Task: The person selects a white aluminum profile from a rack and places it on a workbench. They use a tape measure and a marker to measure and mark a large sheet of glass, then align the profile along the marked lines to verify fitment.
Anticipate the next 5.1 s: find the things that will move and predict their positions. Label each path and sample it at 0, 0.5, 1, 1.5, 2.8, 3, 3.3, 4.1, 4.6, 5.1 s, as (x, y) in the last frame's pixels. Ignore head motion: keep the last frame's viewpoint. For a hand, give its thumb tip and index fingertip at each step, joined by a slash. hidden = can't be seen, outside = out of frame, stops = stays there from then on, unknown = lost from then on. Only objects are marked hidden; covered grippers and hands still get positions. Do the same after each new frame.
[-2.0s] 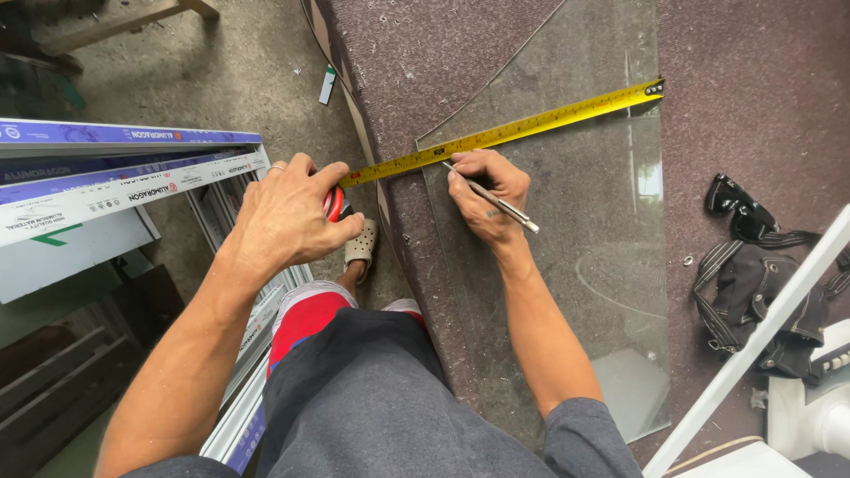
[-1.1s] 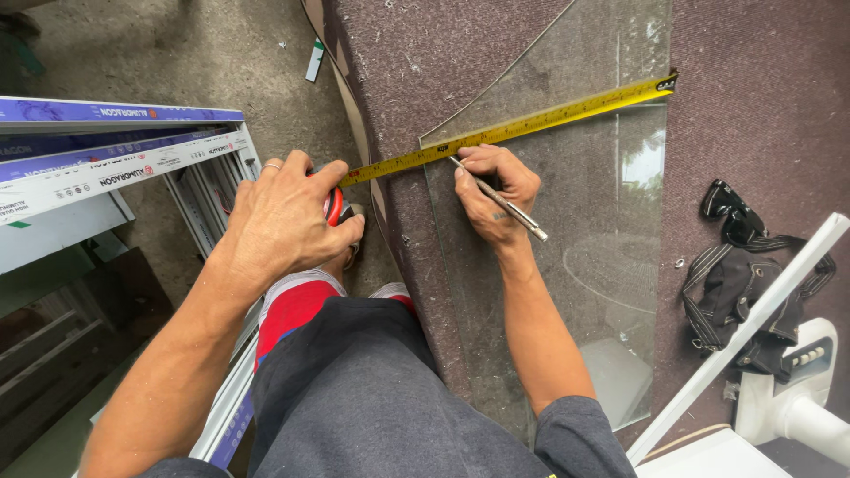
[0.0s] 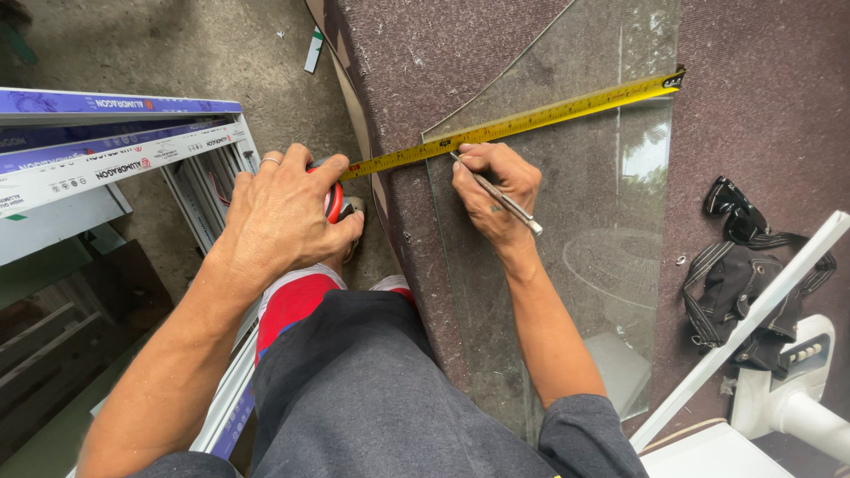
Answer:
red tape measure: (336, 200) (337, 199) (337, 200) (339, 282) (431, 468) outside outside outside outside outside
thin metallic marker pen: (498, 194) (500, 191) (541, 179) (617, 326) outside outside outside outside outside outside
left hand: (357, 221)/(341, 167) (356, 223)/(341, 167) (361, 224)/(343, 164) (364, 307)/(353, 250) outside/(450, 449) outside/(455, 459) outside outside outside/(580, 476) outside
right hand: (458, 161)/(467, 162) (459, 160)/(467, 162) (508, 153)/(507, 159) (605, 307)/(582, 302) outside outside outside outside outside outside

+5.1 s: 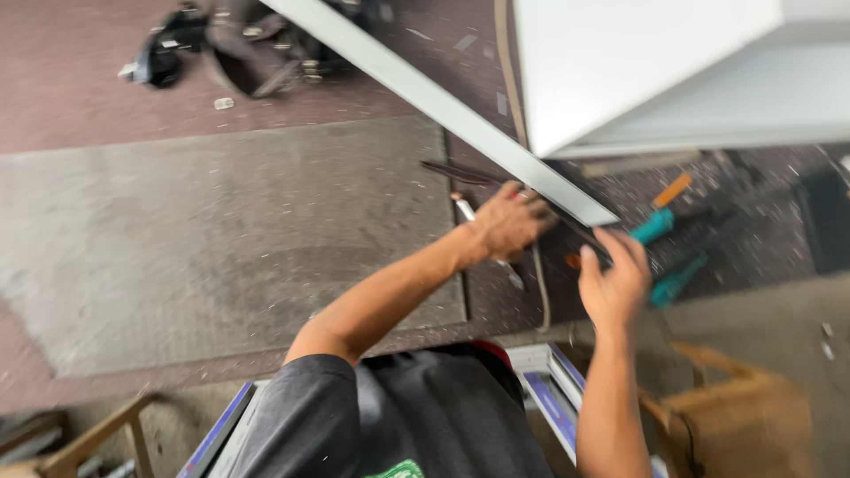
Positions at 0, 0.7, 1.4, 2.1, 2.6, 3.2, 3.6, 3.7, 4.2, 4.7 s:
red tape measure: (463, 272) (521, 222) stops
large glass sheet: (226, 246) (272, 238) (261, 291) (252, 352) (263, 364) (144, 389) (212, 352) (233, 348) (302, 311) (303, 281)
left hand: (518, 255)/(549, 218) (230, 132)/(199, 119) (204, 197)/(184, 195) (7, 352)/outside outside/(1, 457) outside outside outside (325, 437)/(350, 435) (377, 391)/(397, 379)
right hand: (588, 255)/(596, 238) (369, 385)/(361, 382) (344, 358)/(337, 364) (335, 391)/(333, 395) (338, 385)/(335, 393) (170, 279)/(180, 285) (138, 221)/(137, 178) (174, 208)/(155, 163) (422, 341)/(400, 315) (341, 334)/(312, 286)

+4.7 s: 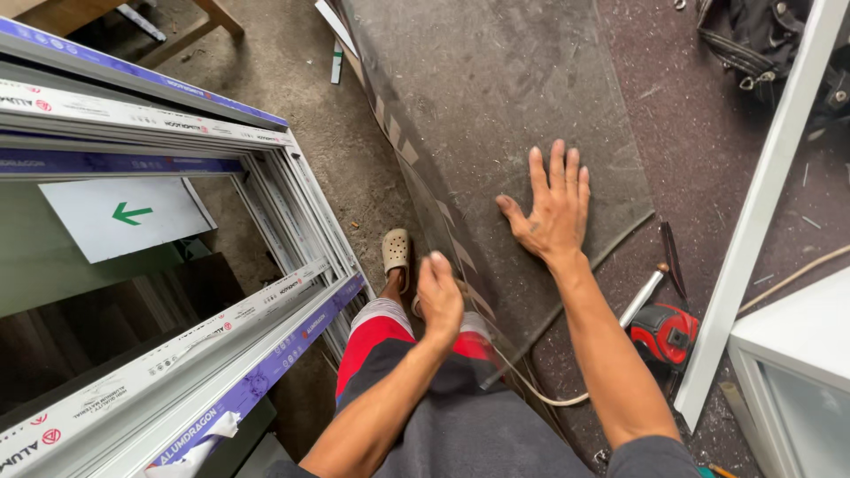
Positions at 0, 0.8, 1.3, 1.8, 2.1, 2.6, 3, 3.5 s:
large glass sheet: (498, 139) (462, 121) (465, 77) (457, 72) stops
white aluminum profile: (764, 186) (764, 186) (764, 186) (764, 186) (738, 232) (628, 138) (487, 90) (496, 47)
silver glass cutter: (640, 299) (640, 299) (640, 299) (640, 299) (640, 299) (640, 299) (643, 304) outside
left hand: (438, 255)/(449, 271) (381, 146)/(389, 153) (379, 111)/(386, 123) (422, 163)/(406, 150) (542, 233)/(541, 211) (525, 130)/(508, 84) (537, 97)/(526, 18) (550, 73)/outside
right hand: (499, 198)/(538, 151) (508, 217)/(541, 163) (505, 188)/(544, 140) (670, 385)/(685, 380) (691, 389)/(734, 376) (630, 346)/(666, 329) (648, 288)/(673, 289) outside

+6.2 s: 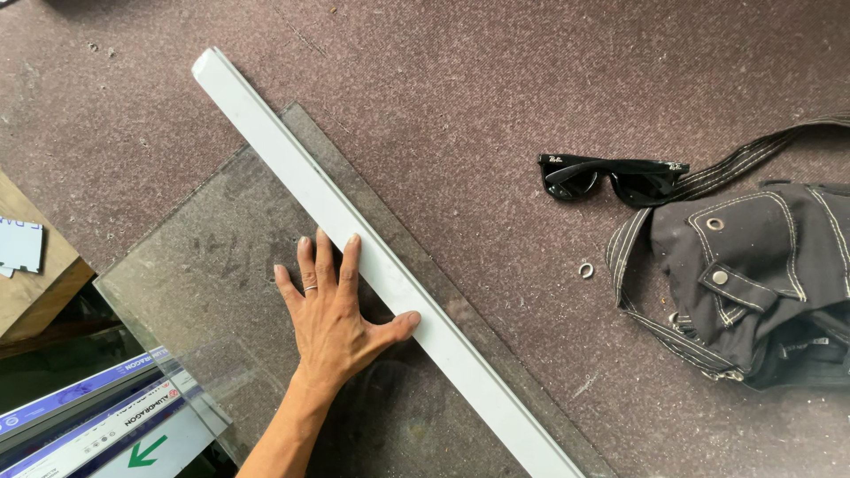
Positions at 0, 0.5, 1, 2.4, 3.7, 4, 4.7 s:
white aluminum profile: hidden (399, 289) (434, 334) (422, 314) (398, 286) (405, 290) (448, 336)

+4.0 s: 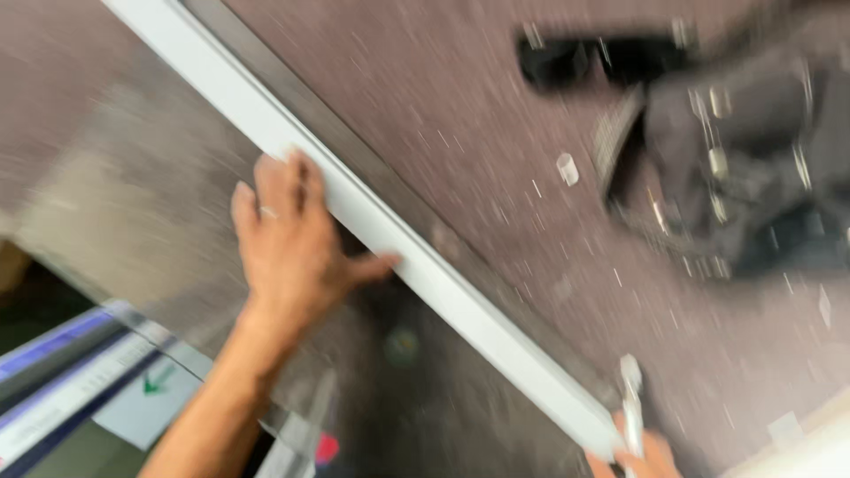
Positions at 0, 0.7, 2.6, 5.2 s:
white aluminum profile: (365, 212) (403, 253) (345, 201) (457, 245)
silver glass cutter: (634, 418) (628, 446) hidden (656, 464)
left hand: (391, 267)/(308, 169) (399, 274)/(314, 203) (431, 291)/(369, 179) (438, 278)/(354, 170)
right hand: (601, 439)/(628, 432) (596, 466)/(634, 458) unknown

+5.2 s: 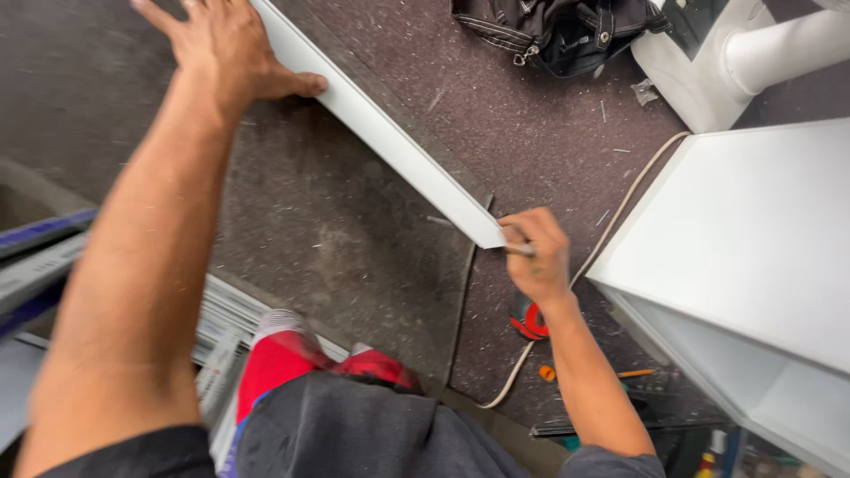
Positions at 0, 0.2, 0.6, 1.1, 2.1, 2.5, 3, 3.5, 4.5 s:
large glass sheet: (266, 166) (266, 166) (218, 142) (209, 128) (247, 136) (188, 136) (191, 212) (219, 227) (217, 224)
white aluminum profile: (339, 93) (324, 89) (370, 104) (451, 112) (474, 138) stops
silver glass cutter: (518, 247) (469, 234) (513, 211) (549, 219) (556, 254) stops
orange pencil: (635, 373) (635, 373) (635, 373) (635, 373) (647, 381) (641, 366) (460, 316) (436, 292) (436, 298)
left hand: (323, 90)/outside (335, 126)/(246, 38) (345, 377)/(329, 355) (374, 362)/(384, 360) (369, 354)/(379, 352) (367, 363)/(380, 366) (264, 426)/(275, 427) (266, 430)/(279, 434) (266, 429)/(284, 437)
right hand: (503, 236)/(507, 222) (463, 259)/(491, 225) (504, 248)/(525, 220) (560, 249)/(570, 231) (646, 395)/(650, 394) (642, 372)/(659, 369) (471, 340)/(470, 325) (446, 313)/(444, 300) (412, 216)/(419, 197)

